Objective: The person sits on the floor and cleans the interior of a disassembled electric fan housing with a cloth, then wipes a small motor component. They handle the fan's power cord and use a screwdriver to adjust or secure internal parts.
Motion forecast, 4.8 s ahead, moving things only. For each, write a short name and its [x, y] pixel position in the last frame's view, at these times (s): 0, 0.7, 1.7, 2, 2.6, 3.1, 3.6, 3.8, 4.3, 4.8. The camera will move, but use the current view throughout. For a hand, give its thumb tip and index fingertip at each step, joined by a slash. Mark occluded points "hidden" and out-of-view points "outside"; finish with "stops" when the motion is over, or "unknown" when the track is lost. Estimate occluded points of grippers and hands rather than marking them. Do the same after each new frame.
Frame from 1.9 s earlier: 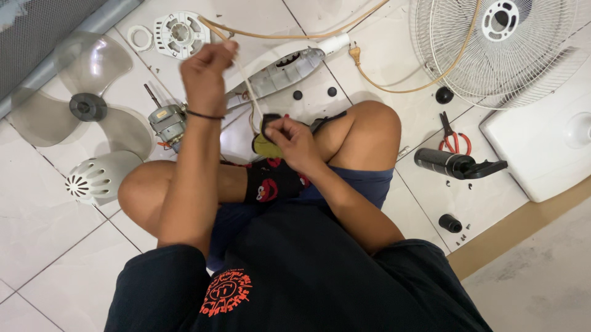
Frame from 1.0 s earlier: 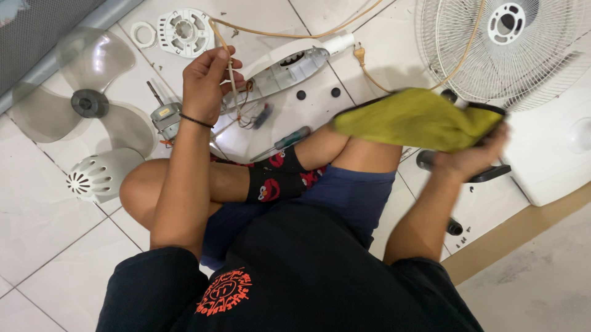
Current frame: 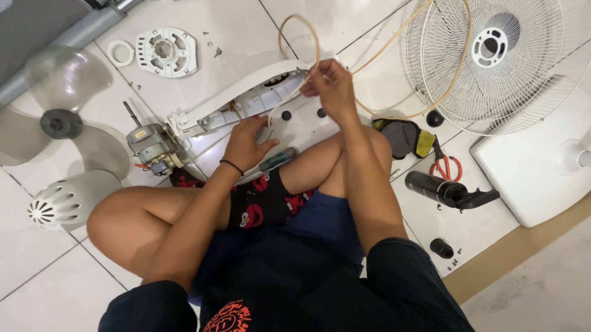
beige power cord with plug: [309, 28] [331, 25] [318, 36] [310, 35] [298, 33] [293, 33] [293, 31] [293, 35] [298, 52] [305, 46]
white fan neck housing with motor: [249, 97] [249, 97] [249, 97] [249, 97] [235, 94] [237, 102] [235, 109] [235, 109] [232, 108] [227, 105]
wired push-button switch block: hidden [263, 111] [271, 109] [269, 91] [271, 95] [272, 91] [268, 96] stops
left hand: [276, 141]/[270, 120] [257, 142]/[240, 125] [250, 121]/[248, 119] [234, 116]/[232, 116] [177, 113]/[191, 108] [182, 109]/[179, 112] [184, 116]/[191, 122] [187, 115]/[193, 118] [180, 115]/[187, 118] [214, 124]/[219, 123]
right hand: [313, 69]/[312, 71] [328, 47]/[327, 49] [288, 117]/[284, 100] [285, 98]/[284, 90] [284, 94]/[283, 85] [285, 91]/[284, 82] [284, 93]/[282, 87] stops

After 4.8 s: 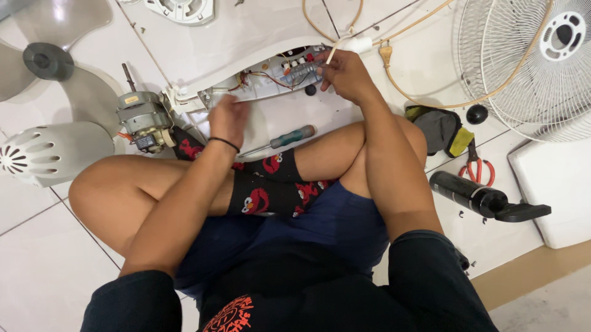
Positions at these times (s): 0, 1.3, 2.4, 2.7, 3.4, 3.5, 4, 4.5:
beige power cord with plug: [359, 11] outside outside stops
white fan neck housing with motor: [259, 74] [259, 74] [259, 74] [259, 74] [257, 73] [258, 74] [260, 80] [261, 86]
wired push-button switch block: [301, 70] [299, 65] [299, 61] [300, 60] [296, 55] [297, 55] [291, 68] [297, 82]
left hand: [236, 94]/[241, 94] [279, 80]/[280, 75] [273, 78]/[274, 77] [272, 76]/[273, 76] [255, 115]/[240, 50] [254, 109]/[241, 52] [247, 111]/[242, 58] [244, 120]/[249, 65]
right hand: [320, 72]/[317, 62] [320, 60]/[318, 60] [314, 78]/[318, 68] [310, 72]/[312, 59] [307, 61]/[312, 56] [307, 62]/[311, 57] [309, 63]/[314, 61] [332, 88]/[341, 55]

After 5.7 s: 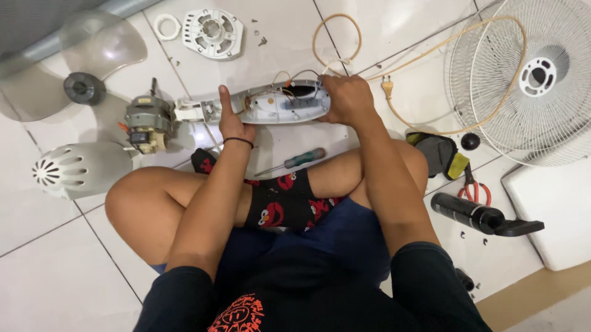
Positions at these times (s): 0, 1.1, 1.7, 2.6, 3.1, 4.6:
white fan neck housing with motor: [263, 104] [292, 90] [298, 91] [278, 93] [282, 92] [284, 88]
left hand: [220, 89]/[235, 86] [265, 85]/[252, 88] [273, 83]/[262, 87] [258, 77]/[252, 78] [264, 75]/[249, 75] [263, 74]/[253, 75]
right hand: [317, 116]/[321, 83] [199, 50]/[190, 44] [193, 52]/[193, 52] [301, 97]/[302, 99] [308, 94]/[306, 93] [307, 91]/[308, 95]

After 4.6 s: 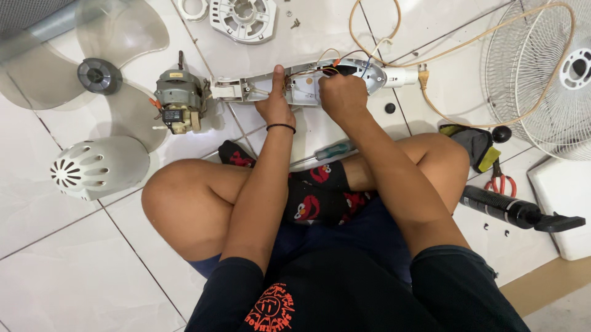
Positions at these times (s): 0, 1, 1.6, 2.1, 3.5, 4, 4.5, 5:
teal-handled screwdriver: [328, 152] [325, 154] [353, 122] [347, 114] hidden hidden hidden hidden
right hand: [324, 88]/[326, 91] [338, 157]/[334, 147] [357, 134]/[362, 120] [349, 127]/[355, 112] [336, 85]/[333, 74] [331, 88]/[331, 80] [338, 93]/[331, 77] [340, 92]/[335, 74]

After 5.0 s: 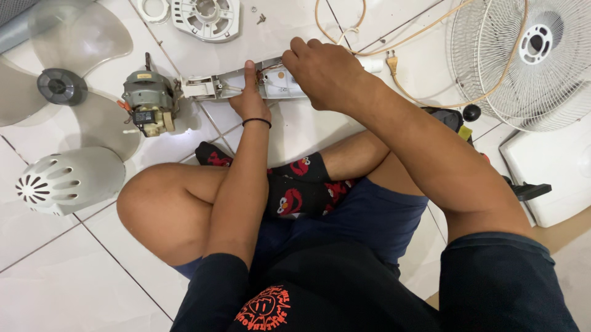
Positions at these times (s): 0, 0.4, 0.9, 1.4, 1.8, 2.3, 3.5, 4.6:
right hand: [308, 81]/[300, 64] [298, 84]/[310, 65] [301, 88]/[307, 71] [306, 84]/[307, 81] [310, 84]/[306, 77] [306, 76]/[312, 74] stops

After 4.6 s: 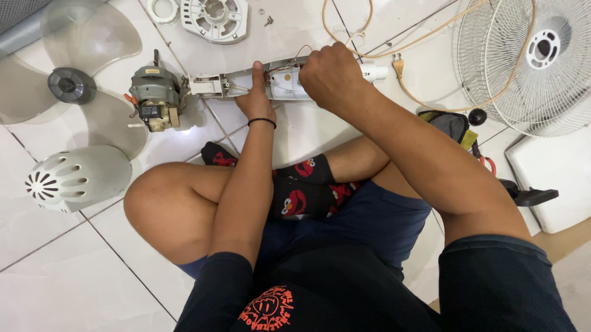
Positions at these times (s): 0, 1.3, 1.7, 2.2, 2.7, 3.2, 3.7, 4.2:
right hand: [320, 78]/[321, 80] [313, 91]/[314, 87] [311, 92]/[310, 89] [321, 90]/[312, 88] [320, 91]/[314, 85] [314, 91]/[313, 86] [318, 95]/[312, 89] [288, 78]/[293, 60]

